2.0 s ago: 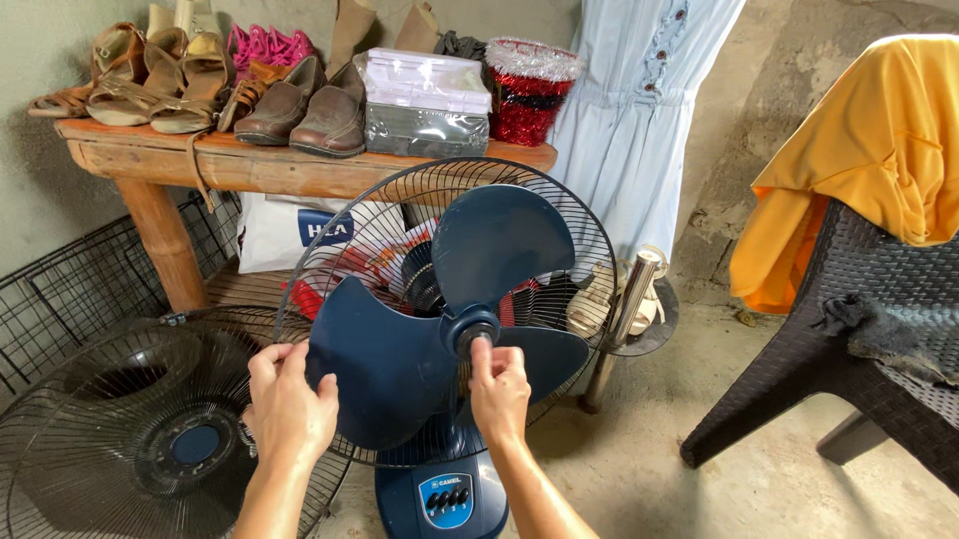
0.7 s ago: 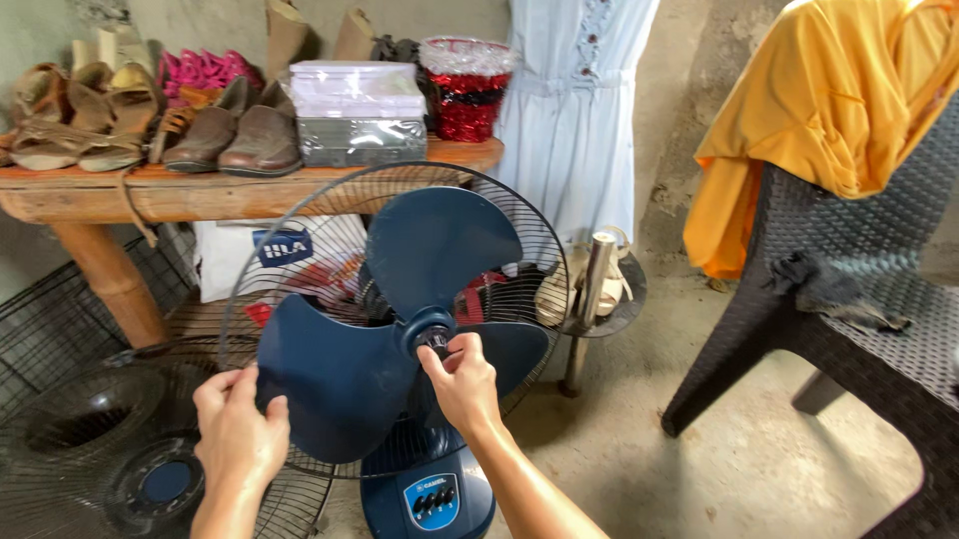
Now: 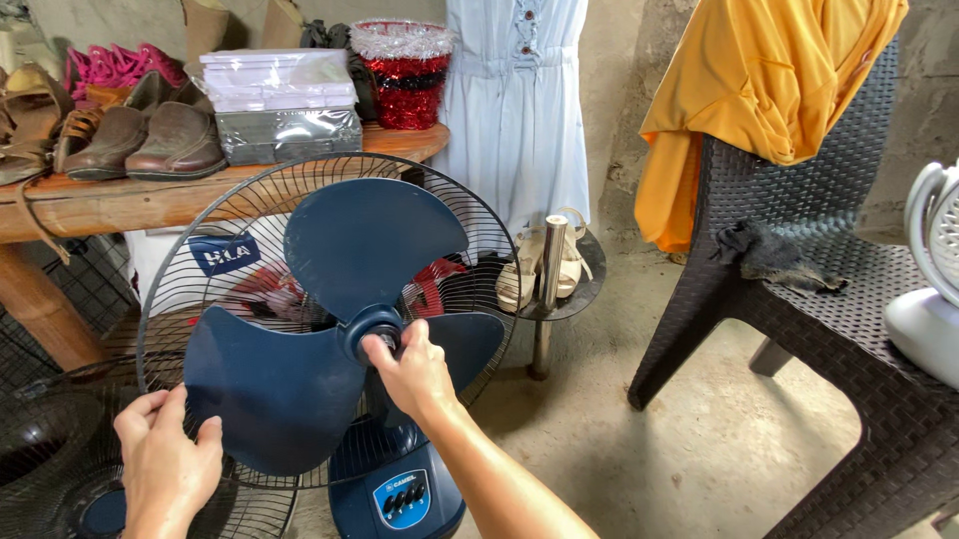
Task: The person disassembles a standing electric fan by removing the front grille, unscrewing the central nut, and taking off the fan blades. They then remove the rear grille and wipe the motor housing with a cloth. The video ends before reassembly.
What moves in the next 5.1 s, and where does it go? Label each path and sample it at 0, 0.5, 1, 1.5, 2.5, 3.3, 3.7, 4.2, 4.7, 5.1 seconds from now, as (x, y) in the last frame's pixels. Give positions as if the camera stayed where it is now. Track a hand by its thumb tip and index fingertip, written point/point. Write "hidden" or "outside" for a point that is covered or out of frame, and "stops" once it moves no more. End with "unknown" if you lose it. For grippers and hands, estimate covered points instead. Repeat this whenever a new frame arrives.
black blade cap nut: (381, 343) (381, 345) (380, 344) (380, 350) (372, 348) (343, 524) outside outside outside outside
left hand: (217, 424)/(180, 391) (216, 426)/(182, 396) (222, 420)/(189, 390) (229, 411)/(183, 381) (232, 412)/(178, 381) (326, 430)/(325, 430) outside/(308, 520) (302, 529)/(299, 509) (246, 456)/(194, 437) (175, 401)/(151, 393)
right hand: (374, 343)/(402, 345) (373, 375)/(367, 329) (373, 381)/(362, 331) (386, 330)/(403, 334) (356, 360)/(379, 328) (314, 447)/(311, 440) outside outside (342, 502)/(343, 501) (378, 323)/(393, 318)

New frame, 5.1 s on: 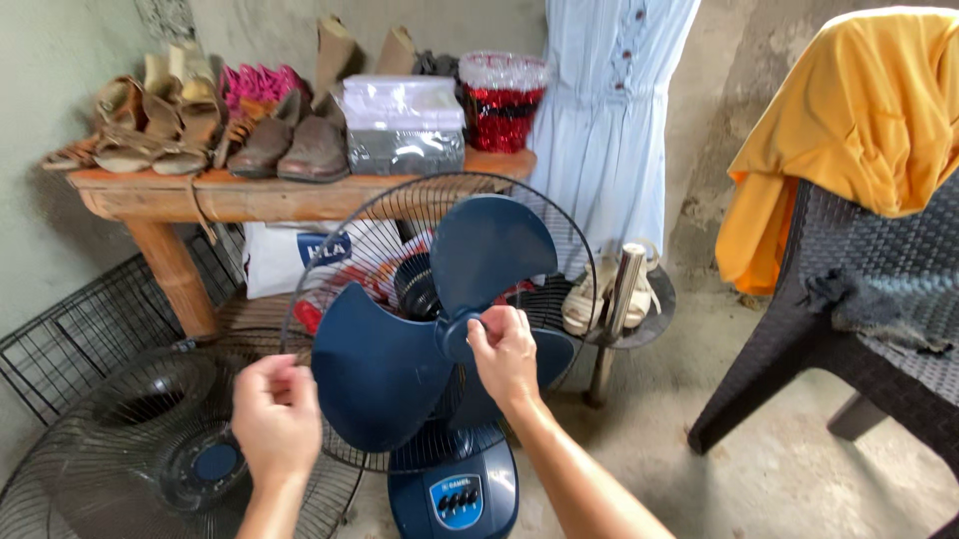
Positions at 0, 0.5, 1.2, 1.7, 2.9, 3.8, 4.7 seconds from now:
blue three-blade fan propeller: (457, 332) (454, 331) (456, 338) (457, 342) (398, 458) outside outside
left hand: (301, 370)/(284, 360) (338, 392)/(299, 358) (332, 393)/(315, 362) (330, 378)/(325, 371) (284, 392)/(285, 397) (137, 507)/(137, 495) (292, 387)/(271, 359)
right hand: (473, 324)/(485, 322) (467, 345)/(461, 307) (474, 351)/(457, 321) (465, 374)/(474, 317) (507, 381)/(538, 381) (506, 418)/(503, 398) (492, 373)/(492, 356)

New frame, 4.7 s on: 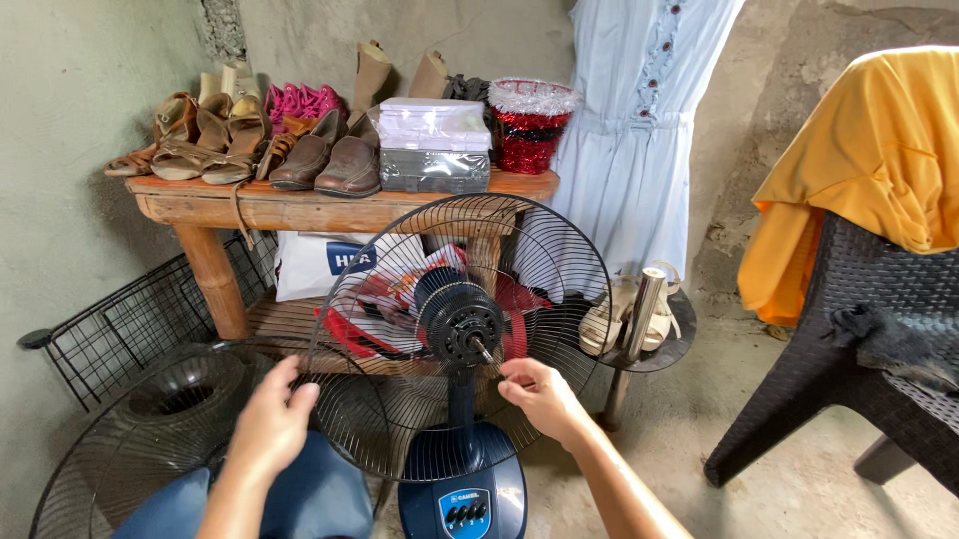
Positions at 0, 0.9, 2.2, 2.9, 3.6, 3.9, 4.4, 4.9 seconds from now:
left hand: (310, 387)/(291, 359) (312, 400)/(307, 362) stops
right hand: (501, 387)/(503, 370) (477, 356)/(485, 350) (459, 349)/(470, 318) (455, 345)/(454, 329) (453, 344)/(494, 344) (458, 335)/(498, 347) (467, 327)/(499, 347) (453, 343)/(480, 357)

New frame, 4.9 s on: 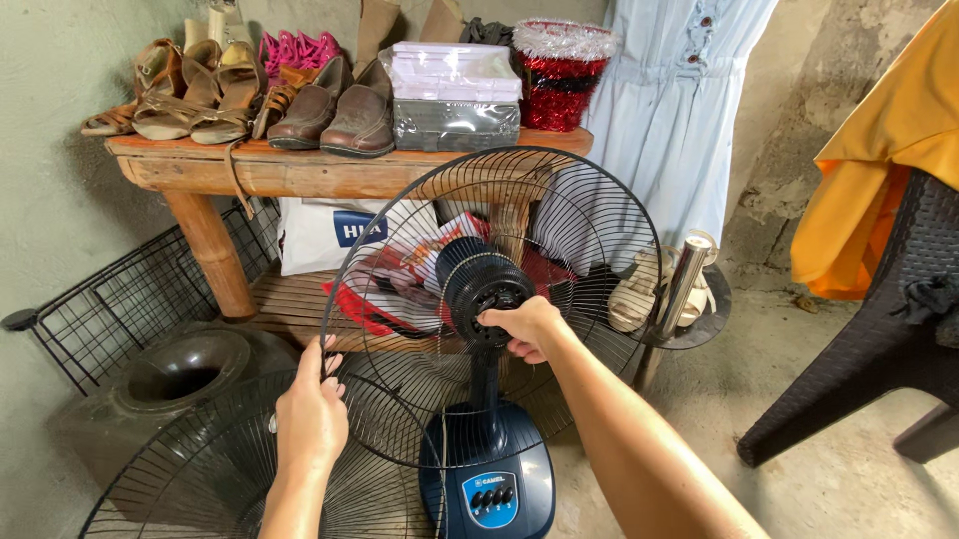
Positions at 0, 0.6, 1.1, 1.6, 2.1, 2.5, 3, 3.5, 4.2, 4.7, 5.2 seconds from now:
right hand: (479, 323)/(507, 337) (503, 292)/(505, 325) (486, 306)/(519, 308) (491, 337)/(480, 325) (503, 296)/(513, 312) (478, 338)/(475, 334) (506, 302)/(517, 325) (540, 299)/(538, 311) (535, 276)/(531, 288) (555, 281)/(525, 298) (551, 286)/(518, 302)

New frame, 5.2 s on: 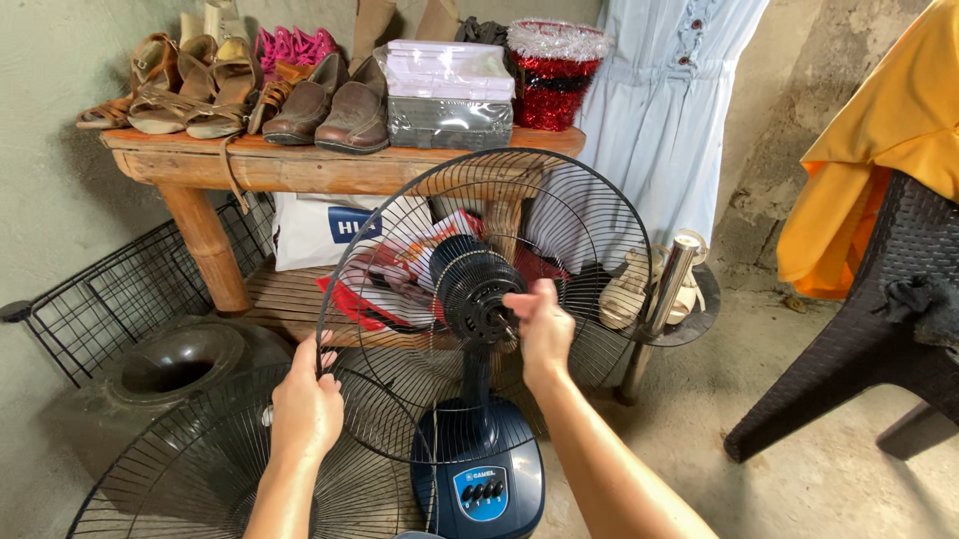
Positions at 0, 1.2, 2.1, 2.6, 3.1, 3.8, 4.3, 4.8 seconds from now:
black wire rear fan grille: (482, 305) (486, 307) (484, 306) (485, 306) (482, 308) (488, 318) (542, 407) (593, 476)
black grille lock ring: (496, 316) (500, 318) (504, 323) (502, 335) (527, 374) (544, 390) (663, 341) (751, 391)
left hand: (325, 380)/(323, 334) (324, 380)/(325, 333) (325, 380)/(325, 333) (329, 375)/(323, 334) (333, 366)/(312, 337) (328, 342)/(325, 337) (347, 339)/(354, 342) (417, 402)/(424, 392)
right hand: (543, 279)/(511, 296) (539, 293)/(516, 310) (571, 286)/(550, 294) (513, 302)/(496, 322) (537, 337)/(527, 358) (522, 338)/(510, 351) (646, 283)/(693, 233) (687, 355)/(714, 346)

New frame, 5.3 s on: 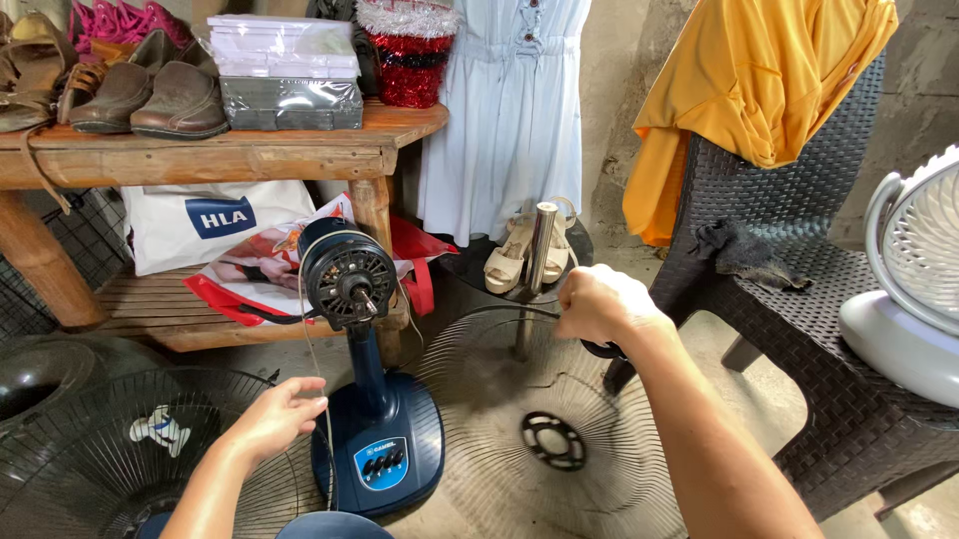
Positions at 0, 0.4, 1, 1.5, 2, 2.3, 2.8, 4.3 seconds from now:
black wire rear fan grille: (551, 440) (543, 375) (507, 356) (510, 351) (519, 361) stops
black grille lock ring: (602, 344) (609, 346) (596, 375) (599, 373) (416, 444) (384, 507) hidden hidden
left hand: (323, 401)/(321, 385) (303, 395)/(301, 381) (283, 413)/(276, 401) (284, 419)/(276, 407) (266, 422)/(265, 406) (259, 434)/(257, 420) (278, 456)/(268, 471) (581, 320)/(570, 302)
right hand: (566, 332)/(578, 325) (585, 315)/(596, 315) (580, 327)/(597, 343) (585, 312)/(611, 306) (410, 434)/(408, 424) (383, 490)/(374, 489) outside (611, 255)/(620, 245)

